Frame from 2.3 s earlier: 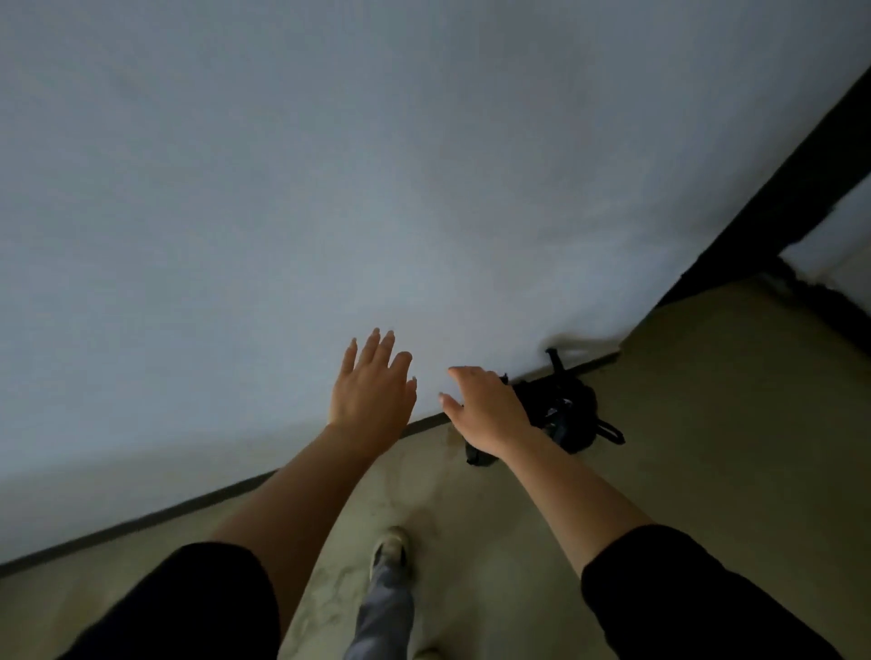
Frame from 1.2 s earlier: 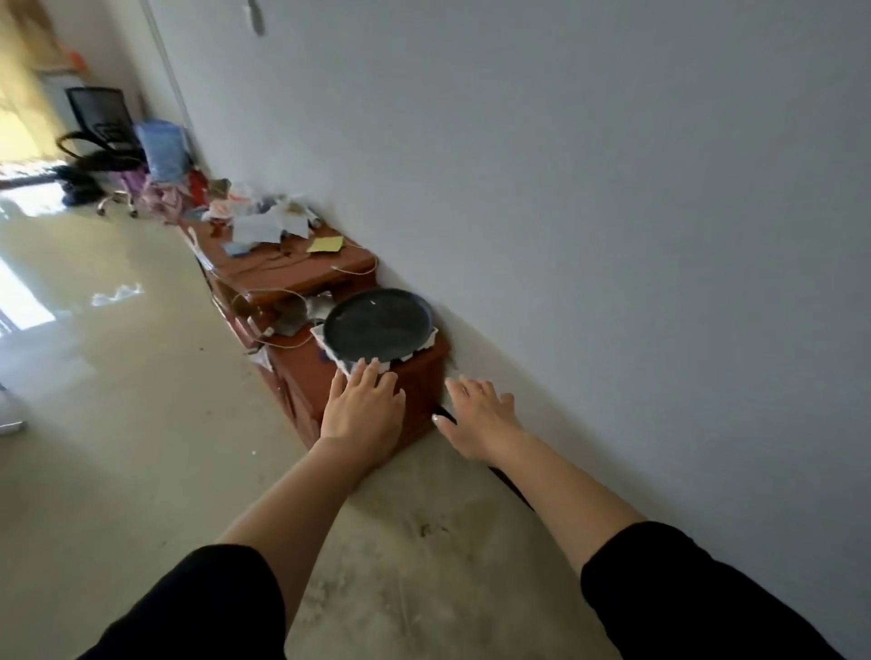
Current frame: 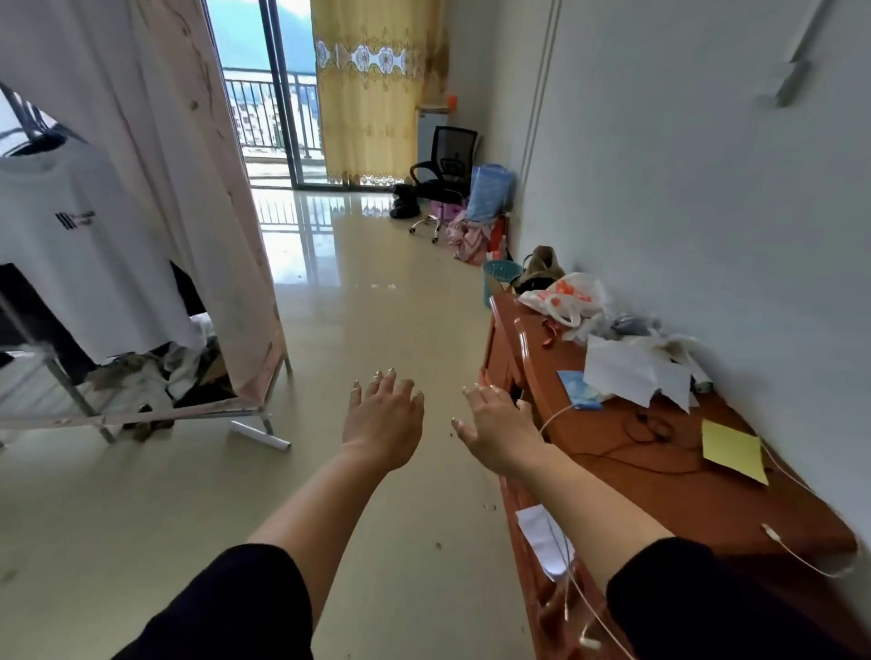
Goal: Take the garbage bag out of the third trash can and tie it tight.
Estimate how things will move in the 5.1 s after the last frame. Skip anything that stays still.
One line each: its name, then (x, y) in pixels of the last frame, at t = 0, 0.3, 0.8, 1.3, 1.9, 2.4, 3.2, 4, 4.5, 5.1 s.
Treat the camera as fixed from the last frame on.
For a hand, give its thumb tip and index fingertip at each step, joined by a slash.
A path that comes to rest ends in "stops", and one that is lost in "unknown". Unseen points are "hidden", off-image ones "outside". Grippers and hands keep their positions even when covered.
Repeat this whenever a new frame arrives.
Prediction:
left hand: (418, 391)/(410, 376) (361, 292)/(358, 288) (364, 215)/(361, 214) (336, 179)/(333, 179) (290, 155)/(285, 156) (254, 137)/(248, 140) (190, 122)/(187, 124) (152, 114)/(149, 117) (136, 112)/(132, 114) (126, 118)/(122, 121)
right hand: (453, 416)/(464, 382) (400, 312)/(411, 295) (386, 226)/(392, 216) (354, 187)/(357, 180) (307, 158)/(308, 153) (268, 143)/(268, 139) (207, 127)/(208, 125) (166, 116)/(166, 115) (147, 113)/(147, 113) (136, 116)/(133, 117)

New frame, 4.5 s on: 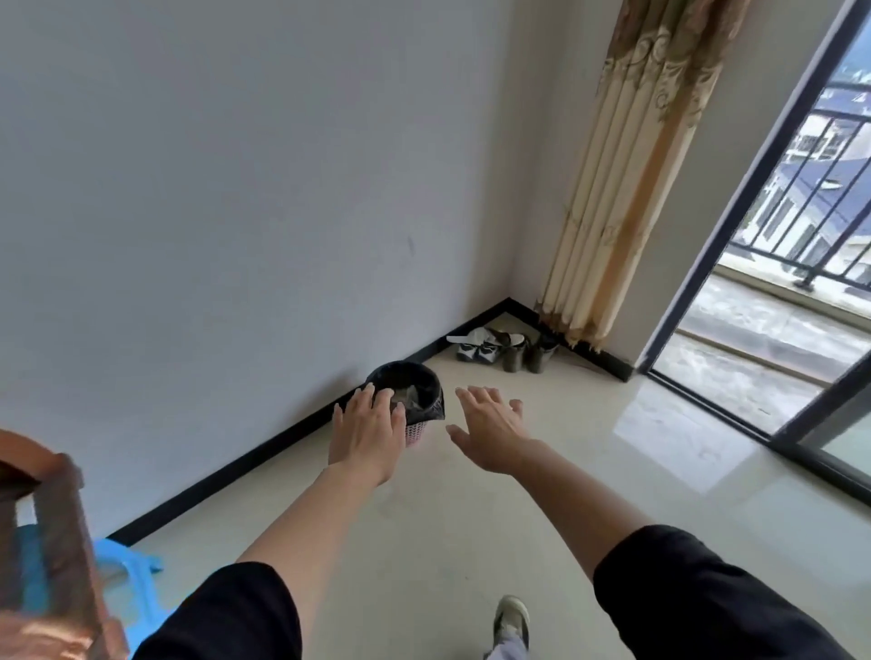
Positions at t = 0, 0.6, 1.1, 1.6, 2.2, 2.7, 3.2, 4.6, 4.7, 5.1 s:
left hand: (397, 404)/(387, 389) (415, 300)/(403, 300) (392, 316)/(385, 319) (382, 390)/(373, 392) (374, 395)/(373, 399) (369, 397)/(376, 404) (375, 401)/(367, 395) (428, 398)/(419, 405) (419, 396)/(414, 405) (401, 394)/(398, 388)
right hand: (447, 422)/(459, 390) (450, 293)/(448, 282) (427, 314)/(424, 307) (422, 366)/(420, 358) (411, 364)/(412, 359) (411, 362)/(413, 362) (412, 363)/(414, 368) (423, 378)/(425, 381) (422, 378)/(428, 378) (404, 374)/(407, 369)

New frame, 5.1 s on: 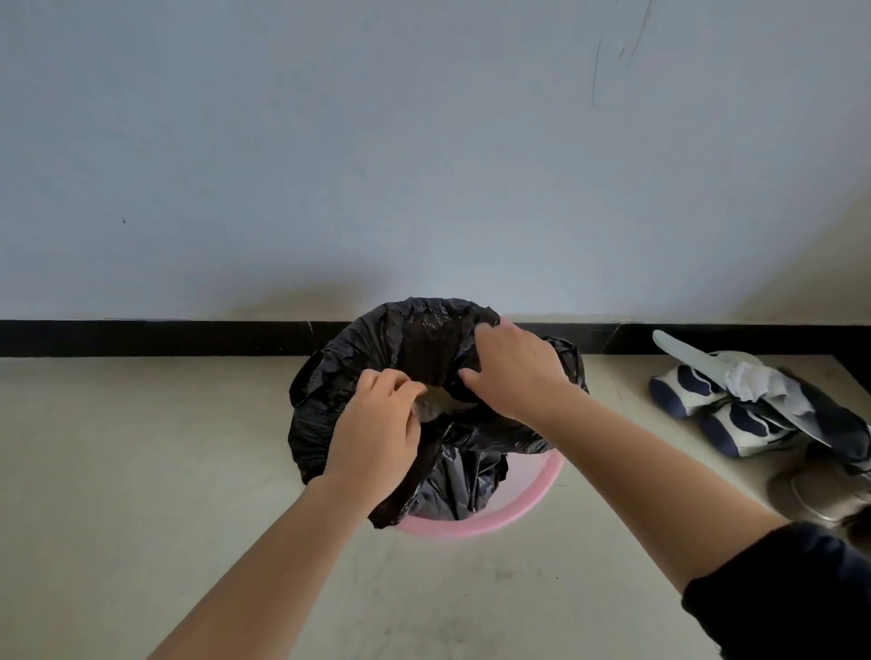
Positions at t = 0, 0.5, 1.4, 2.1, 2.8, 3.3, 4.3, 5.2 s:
black garbage bag: (435, 406) (418, 417) (420, 428) (411, 433) (279, 344) outside (76, 518) outside
left hand: (416, 410)/(421, 388) (334, 364)/(326, 360) (400, 398)/(390, 365) (372, 387)/(382, 367) (228, 238)/(248, 231) outside (26, 496)/(41, 534) outside
right hand: (464, 358)/(482, 350) (459, 310)/(447, 297) (434, 395)/(449, 327) (482, 416)/(479, 413) (432, 234)/(440, 224) (137, 290)/(160, 275) (187, 473)/(218, 442) (270, 368)/(234, 314)

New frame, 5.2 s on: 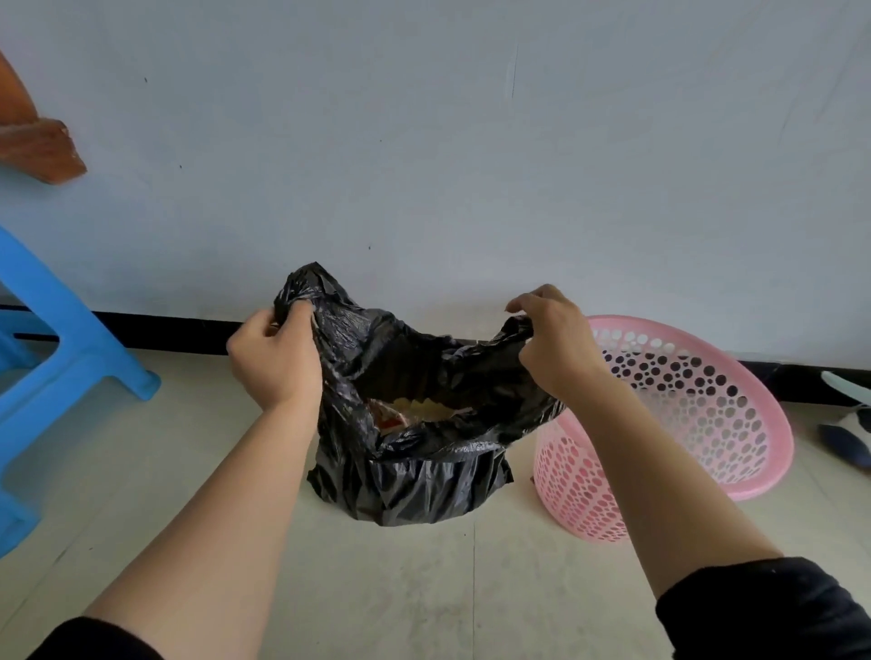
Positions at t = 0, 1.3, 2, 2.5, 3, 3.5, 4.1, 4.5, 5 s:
black garbage bag: (412, 415) (419, 433) (428, 448) (429, 447) (429, 448) (423, 455) (418, 457) (419, 460) (422, 466)
left hand: (307, 303)/(302, 337) (364, 246)/(412, 267) (494, 319)/(437, 278) (433, 305)/(430, 321) (422, 308)/(450, 308) (443, 325)/(449, 322) (418, 357)/(431, 334) (423, 356)/(428, 357) (400, 344)/(402, 320)
right hand: (544, 335)/(511, 296) (471, 245)/(492, 262) (456, 274)/(455, 272) (473, 267)/(479, 328) (492, 282)/(491, 304) (444, 378)/(444, 380) (422, 384)/(436, 368) (424, 368)/(446, 363) (430, 358)/(434, 371)

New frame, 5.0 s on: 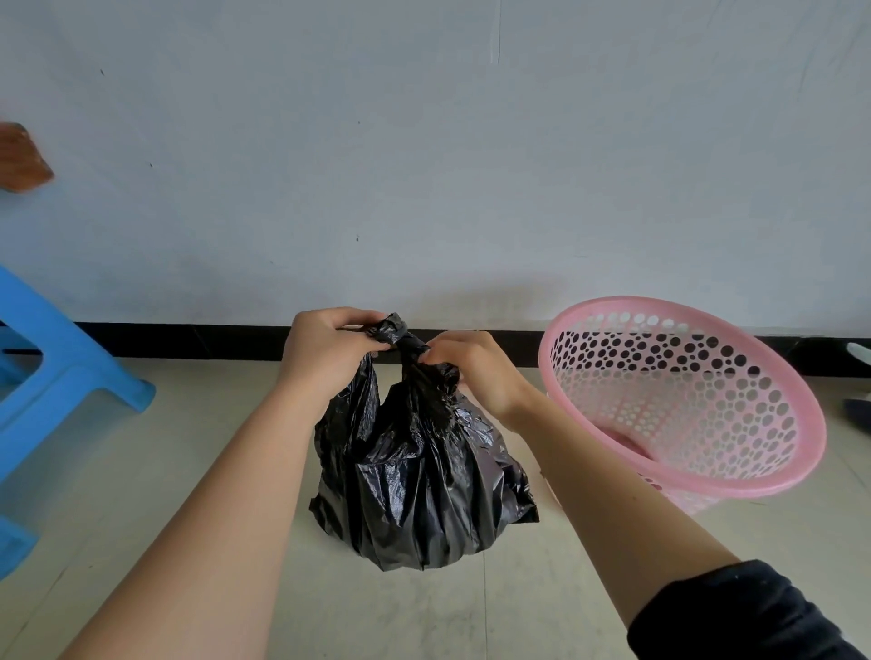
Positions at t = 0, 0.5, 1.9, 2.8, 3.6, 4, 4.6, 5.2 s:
black garbage bag: (419, 474) (422, 485) (421, 481) (419, 482) (428, 468) (440, 476) (451, 491) (453, 499)
left hand: (389, 341)/(390, 315) (410, 361)/(410, 345) (386, 382)/(388, 394) (302, 426)/(313, 455) (347, 400)/(348, 443) (385, 383)/(359, 429) (440, 408)/(404, 435) (447, 419)/(442, 421)
right hand: (422, 354)/(427, 369) (422, 315)/(416, 343) (440, 363)/(439, 371) (503, 387)/(491, 391) (476, 389)/(474, 401) (461, 367)/(460, 381) (387, 371)/(416, 371) (403, 321)/(418, 331)

